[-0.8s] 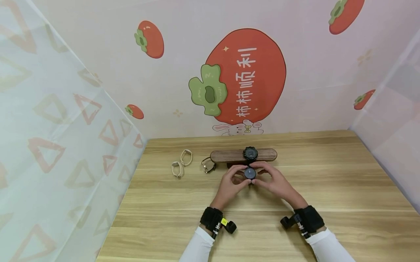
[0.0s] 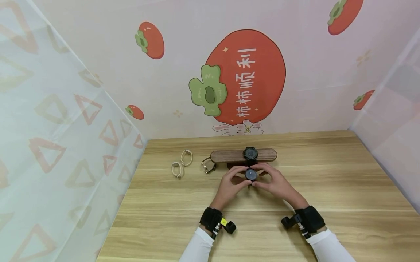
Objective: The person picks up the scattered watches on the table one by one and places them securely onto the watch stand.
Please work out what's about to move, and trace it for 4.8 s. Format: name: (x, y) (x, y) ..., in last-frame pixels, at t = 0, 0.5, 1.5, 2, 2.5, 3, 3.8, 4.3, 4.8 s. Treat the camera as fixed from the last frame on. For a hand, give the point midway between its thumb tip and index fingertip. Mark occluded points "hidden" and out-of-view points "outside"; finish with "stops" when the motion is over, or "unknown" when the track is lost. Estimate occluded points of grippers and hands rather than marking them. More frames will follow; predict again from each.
black watch with dark blue dial: (251, 175) (251, 175) (253, 174) (255, 172) (260, 169) (265, 166) (272, 163) (275, 162) (278, 162)
left hand: (247, 175) (247, 175) (218, 156) stops
right hand: (248, 176) (248, 176) (250, 175) (253, 173) (257, 169) (262, 166) (269, 164) (273, 163) (276, 163)

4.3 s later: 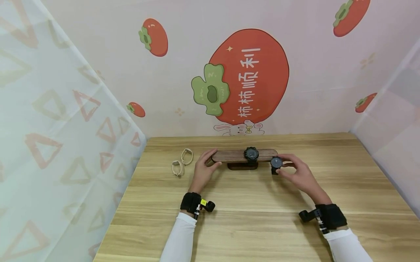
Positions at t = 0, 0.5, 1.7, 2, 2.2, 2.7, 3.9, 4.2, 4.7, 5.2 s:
black watch with dark blue dial: (276, 163) (279, 163) (281, 157) (280, 155) (280, 155) (278, 155) (274, 155) stops
right hand: (274, 164) (277, 163) (280, 158) (279, 156) (278, 156) (277, 156) (273, 156) stops

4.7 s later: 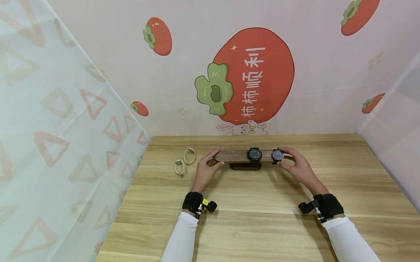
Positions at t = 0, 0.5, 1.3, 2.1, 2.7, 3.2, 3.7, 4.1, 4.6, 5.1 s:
black watch with dark blue dial: (277, 156) (276, 155) (274, 156) (271, 155) (269, 155) stops
right hand: (276, 156) (274, 156) (273, 156) (270, 156) stops

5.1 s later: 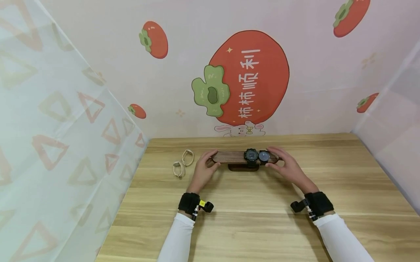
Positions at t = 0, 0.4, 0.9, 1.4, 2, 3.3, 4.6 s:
white-dial watch with brown strap: hidden (210, 166) (210, 166) (211, 167) (216, 170) (226, 175) (234, 175)
left hand: (216, 157) (209, 158) (205, 166) (206, 170) (209, 171) (220, 174) (229, 174)
right hand: (264, 157) (276, 157) (280, 164) (277, 167) (276, 169) (266, 175) (255, 177)

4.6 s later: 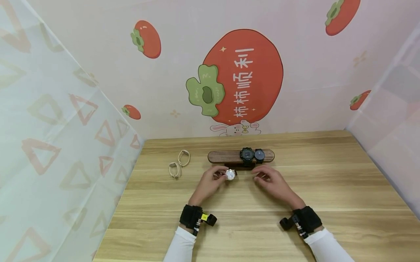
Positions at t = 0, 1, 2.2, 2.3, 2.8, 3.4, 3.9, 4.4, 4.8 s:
white-dial watch with brown strap: (230, 175) (237, 176) (241, 175) stops
left hand: (225, 173) (232, 174) (235, 177) stops
right hand: (251, 176) (245, 179) (241, 177) stops

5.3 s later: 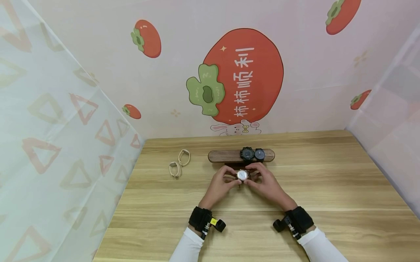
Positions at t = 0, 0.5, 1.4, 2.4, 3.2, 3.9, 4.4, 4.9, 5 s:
white-dial watch with brown strap: (242, 175) (242, 174) (243, 174) (243, 176) (243, 176) (245, 175) (248, 174) (253, 172) (254, 172)
left hand: (236, 179) (235, 177) (238, 174) (239, 177) (238, 175) (216, 157) (212, 156) stops
right hand: (243, 176) (244, 174) (244, 173) (241, 177) (241, 178) (242, 177) (245, 175) (251, 173) (252, 173)

